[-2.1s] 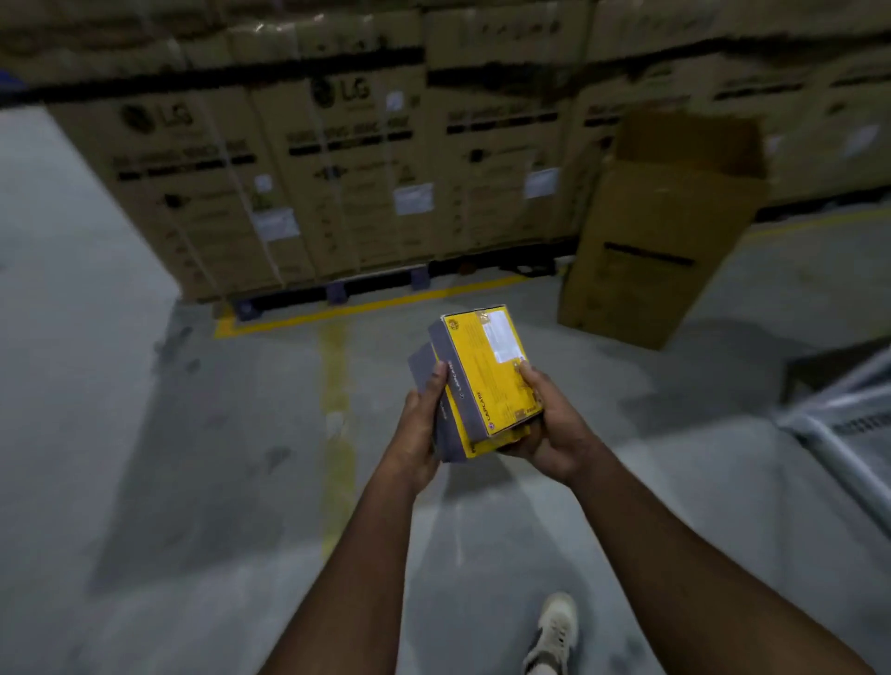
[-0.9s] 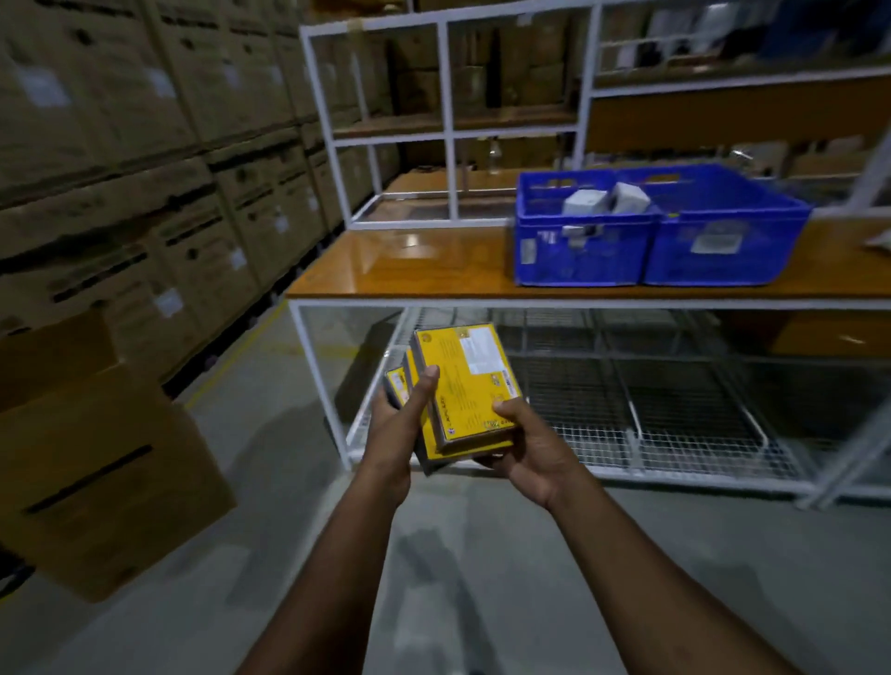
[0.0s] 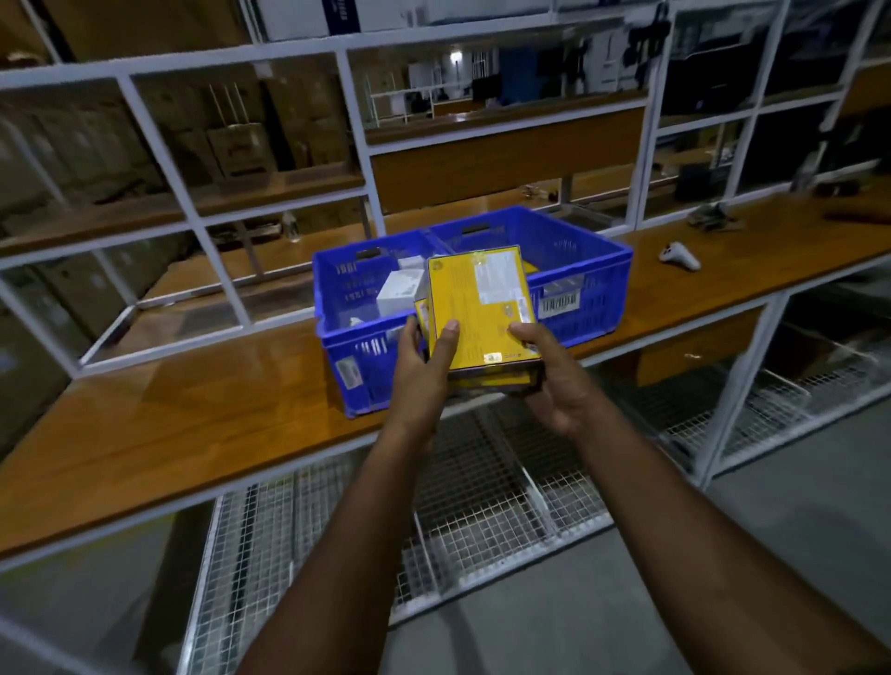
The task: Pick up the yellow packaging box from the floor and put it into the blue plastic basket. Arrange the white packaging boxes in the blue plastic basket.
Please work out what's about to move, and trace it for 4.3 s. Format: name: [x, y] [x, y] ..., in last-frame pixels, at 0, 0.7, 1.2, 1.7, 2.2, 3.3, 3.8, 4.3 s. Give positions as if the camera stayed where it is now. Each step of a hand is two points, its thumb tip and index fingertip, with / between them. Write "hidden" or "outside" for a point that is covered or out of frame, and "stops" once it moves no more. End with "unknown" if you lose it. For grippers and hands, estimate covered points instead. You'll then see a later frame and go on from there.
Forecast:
stack of yellow boxes: [482, 316] [544, 189] [568, 234] [554, 265] [547, 274] [538, 271] stops
white Halley power bank box: [401, 292] [401, 292] [401, 292] [401, 292] [401, 292] [401, 292] [410, 294] [382, 262]
left hand: [457, 321]/[435, 312] [531, 197]/[511, 175] [555, 212]/[534, 227] [527, 239]/[516, 260] [522, 235]/[514, 254] [490, 247]/[478, 240] [416, 267]/[380, 266] [372, 246]/[382, 259]
right hand: [503, 327]/[492, 324] [555, 188]/[562, 186] [568, 216]/[570, 229] [541, 228]/[550, 230] [524, 232]/[533, 247] [485, 245]/[488, 253] [402, 218]/[405, 224] [380, 225]/[381, 241]

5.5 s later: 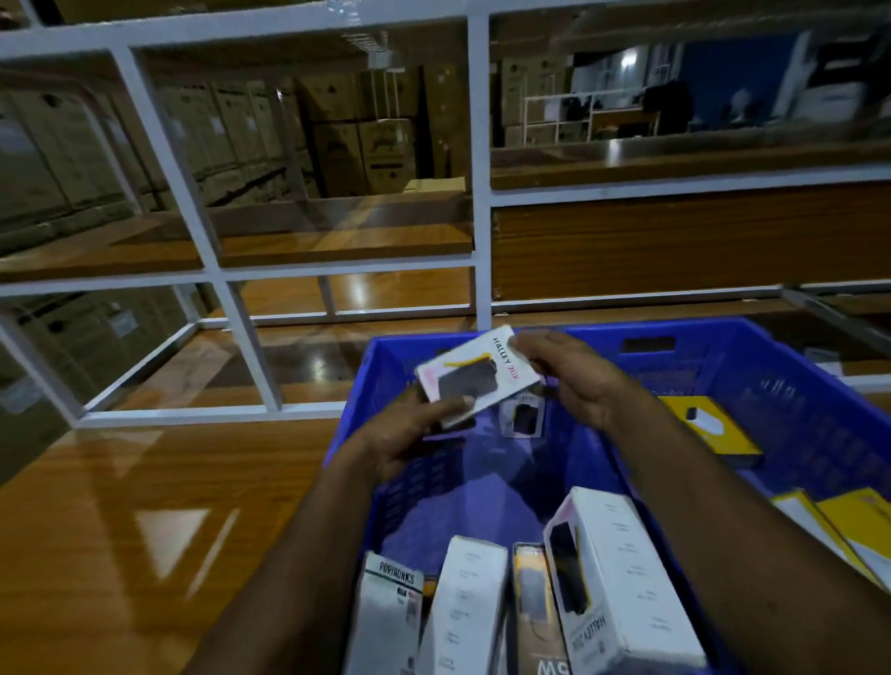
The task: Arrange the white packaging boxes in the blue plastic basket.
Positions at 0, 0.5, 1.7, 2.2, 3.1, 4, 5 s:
white Halley power bank box: [477, 376] [487, 373] [455, 407] [478, 399] stops
white Halley power bank box: [617, 585] [617, 585] [617, 585] [617, 585] [617, 585] [592, 597] [476, 399]
left hand: [471, 407]/[475, 386] [500, 406]/[459, 363] [481, 421]/[447, 410] [504, 422]/[459, 411] [499, 429]/[458, 421] [572, 536]/[561, 499] [449, 389]/[489, 408]
right hand: [510, 341]/[505, 339] [494, 369]/[508, 354] [528, 365]/[523, 364] [523, 369]/[518, 370] [514, 381]/[512, 381] [507, 373]/[501, 378] [482, 399]/[472, 385]

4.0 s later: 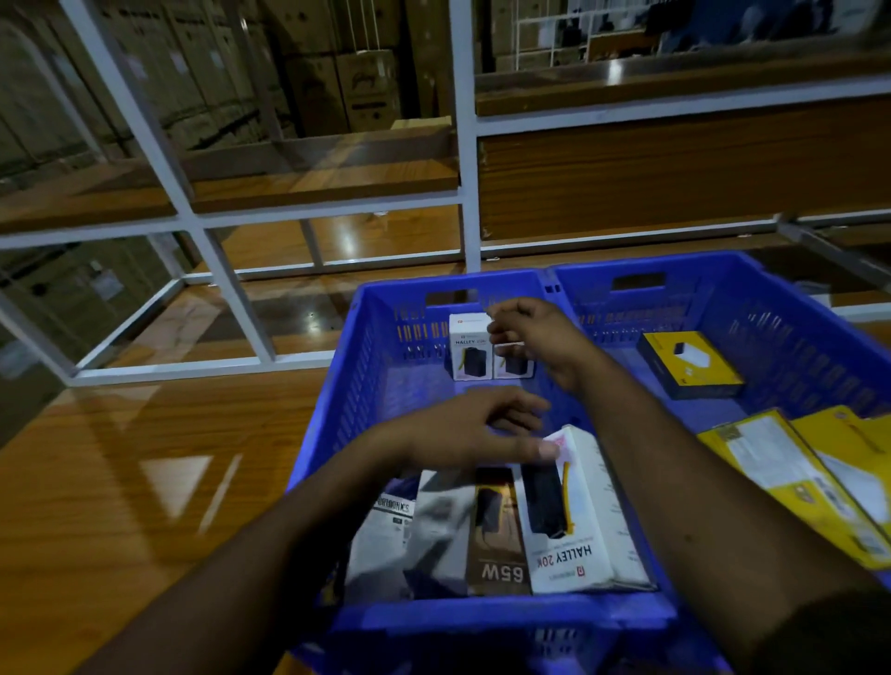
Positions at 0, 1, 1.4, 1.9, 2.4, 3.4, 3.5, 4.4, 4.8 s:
white Halley power bank box: [574, 511] [464, 336] [475, 329] [474, 335] [472, 350] [422, 343] [424, 344] stops
left hand: [555, 457]/[547, 427] [437, 327]/[478, 346] [444, 320]/[464, 329] [460, 332]/[489, 348] [498, 371]/[456, 331] [449, 363]/[401, 355] [456, 364]/[411, 355] [434, 362]/[417, 352] [423, 334]/[430, 346]
right hand: [494, 310]/[489, 316] [469, 334]/[459, 323] [482, 299]/[467, 319] [485, 309]/[471, 301] [465, 344]/[490, 314] [500, 313]/[504, 318] [500, 313]/[503, 318] [460, 364]/[467, 371] [464, 371]/[472, 371]

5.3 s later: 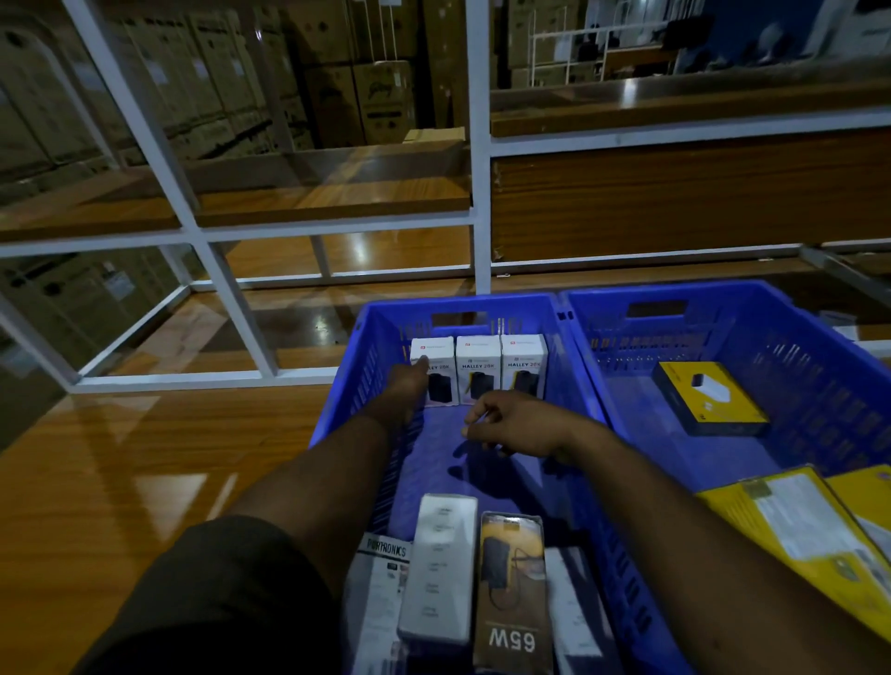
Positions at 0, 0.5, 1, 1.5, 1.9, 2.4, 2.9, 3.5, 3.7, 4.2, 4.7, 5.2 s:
white Halley power bank box: [439, 572] [436, 561] [451, 536] [474, 417] [466, 364] [443, 380] [482, 407] [457, 386] [459, 392] [488, 404] [524, 384] [525, 385]
left hand: [427, 356]/[422, 374] [427, 381]/[434, 388] [443, 407]/[450, 422] [448, 403]/[448, 408] [431, 360]/[447, 388] [422, 353]/[455, 371] [477, 397]/[471, 390] [435, 365]/[435, 364] [463, 378]/[453, 378] [527, 395]/[471, 385] [527, 397]/[495, 386] [534, 402]/[497, 388]
right hand: [458, 428]/[465, 426] [473, 552]/[408, 502] [434, 487]/[464, 468] [490, 384]/[484, 382] [477, 393]/[493, 345] [479, 388]/[474, 370] [487, 350]/[498, 336] [485, 421]/[479, 390] [489, 433]/[484, 395] [575, 339]/[566, 329] [571, 340]/[564, 332] [564, 343]/[554, 336]

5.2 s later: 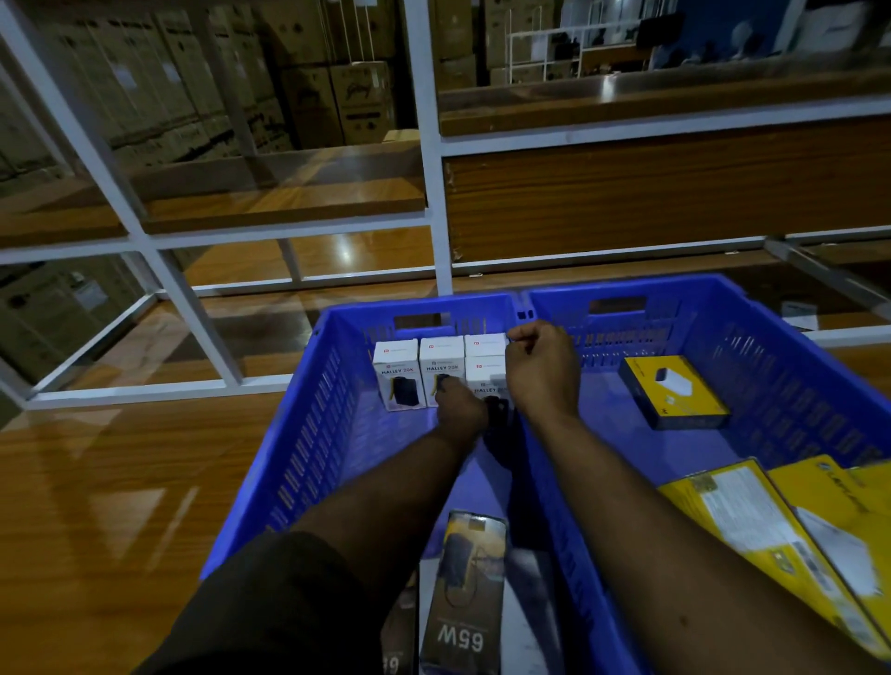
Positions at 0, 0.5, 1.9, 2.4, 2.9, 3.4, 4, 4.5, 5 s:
white Halley power bank box: [487, 385] [458, 404] stops
white Halley power bank box: [465, 594] [467, 589] [410, 387] [387, 392] [406, 387] [396, 420] [443, 390] [440, 401] [435, 406]
left hand: [498, 402]/[463, 389] [436, 439]/[424, 422] [381, 354]/[407, 378] [390, 366]/[409, 365] [432, 390]/[419, 376] [435, 414]/[394, 402] [454, 400]/[428, 392] [444, 421]/[424, 402] [419, 468]/[407, 461]
right hand: [519, 342]/[509, 336] [417, 505]/[479, 508] [437, 414]/[443, 363] [423, 393]/[431, 378] [431, 431]/[442, 385] [468, 367]/[475, 352] [470, 368]/[470, 352] [452, 398]/[449, 403] [417, 566]/[437, 544]

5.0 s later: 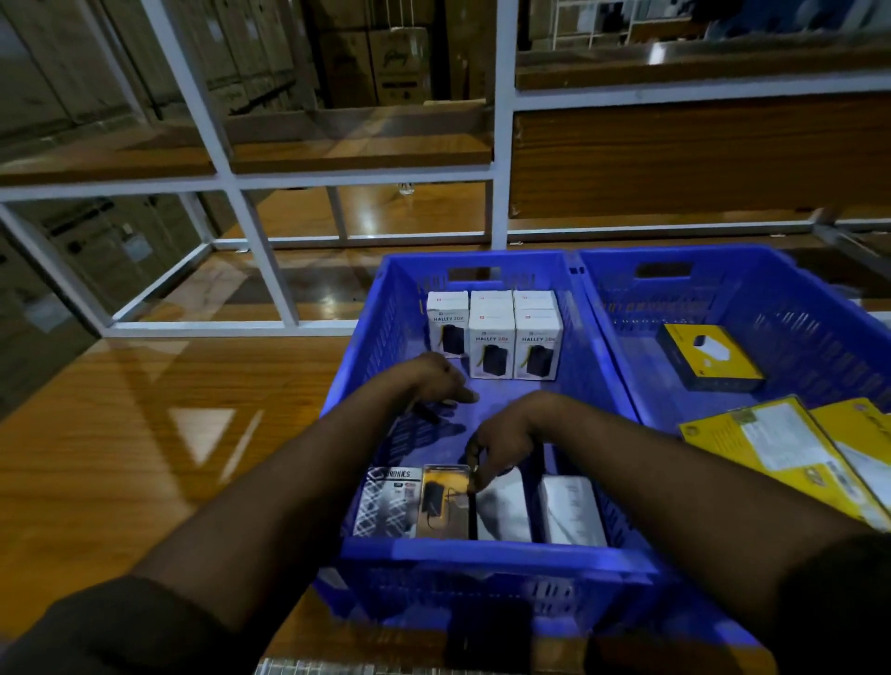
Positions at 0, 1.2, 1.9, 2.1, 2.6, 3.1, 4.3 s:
white Halley power bank box: [503, 505] [487, 351] [453, 309] [445, 305] [461, 302] [458, 319] [431, 350]
left hand: [475, 397]/[462, 392] [477, 321]/[482, 338] [445, 320]/[452, 314] [440, 333]/[450, 312] [462, 338]/[463, 331] [439, 309]/[415, 293] [457, 348]/[403, 331]
right hand: [472, 477]/[486, 465] [492, 325]/[490, 336] [491, 352]/[483, 299] [490, 321]/[475, 322] [467, 335]/[475, 337] [474, 344]/[481, 313] [471, 431]/[508, 425]

